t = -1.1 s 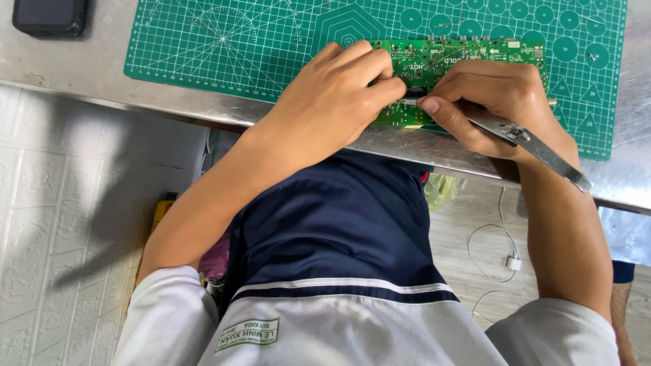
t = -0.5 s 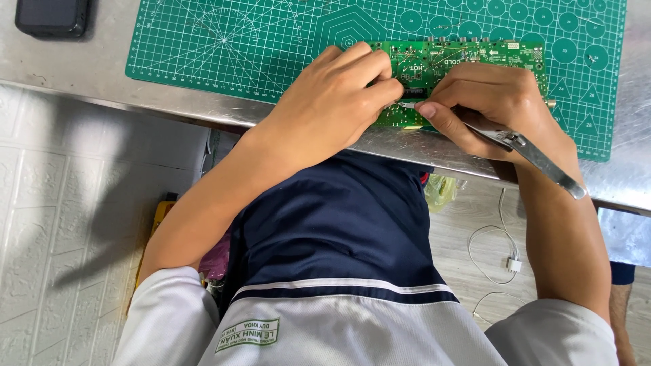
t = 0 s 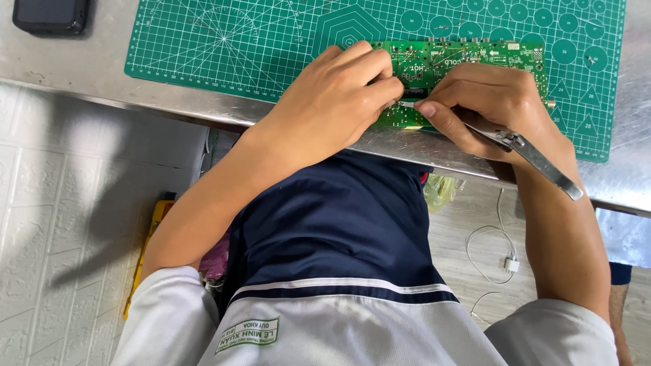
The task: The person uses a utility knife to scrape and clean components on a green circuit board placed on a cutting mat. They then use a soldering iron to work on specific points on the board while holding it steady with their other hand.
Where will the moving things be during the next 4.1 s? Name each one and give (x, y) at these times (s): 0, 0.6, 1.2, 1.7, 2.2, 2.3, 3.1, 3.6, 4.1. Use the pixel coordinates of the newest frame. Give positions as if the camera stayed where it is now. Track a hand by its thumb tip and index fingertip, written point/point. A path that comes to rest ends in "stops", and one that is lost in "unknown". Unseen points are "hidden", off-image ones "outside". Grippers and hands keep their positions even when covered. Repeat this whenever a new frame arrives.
left hand: (378, 90)/(377, 104) (382, 92)/(377, 101) (391, 89)/(386, 98) (381, 95)/(372, 105) (397, 104)/(384, 109) (396, 104)/(382, 108) (395, 107)/(384, 118) (395, 97)/(384, 103) (392, 72)/(376, 103)

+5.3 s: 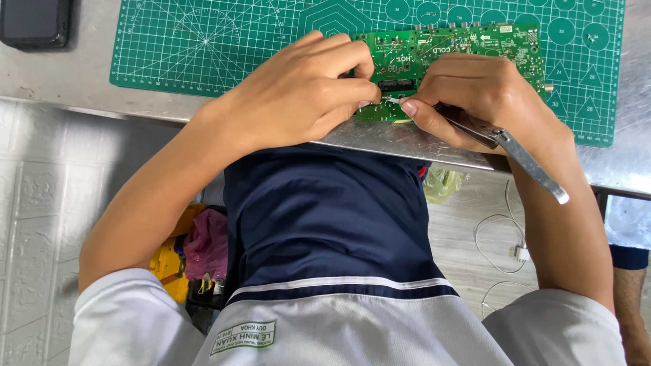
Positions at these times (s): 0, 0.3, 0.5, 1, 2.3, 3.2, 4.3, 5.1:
left hand: (357, 92)/(357, 105) (366, 101)/(368, 102) (372, 103)/(370, 105) (373, 98)/(368, 105) (360, 100)/(369, 96) (378, 116)/(377, 101) (373, 96)/(364, 104) (367, 90)/(358, 102)

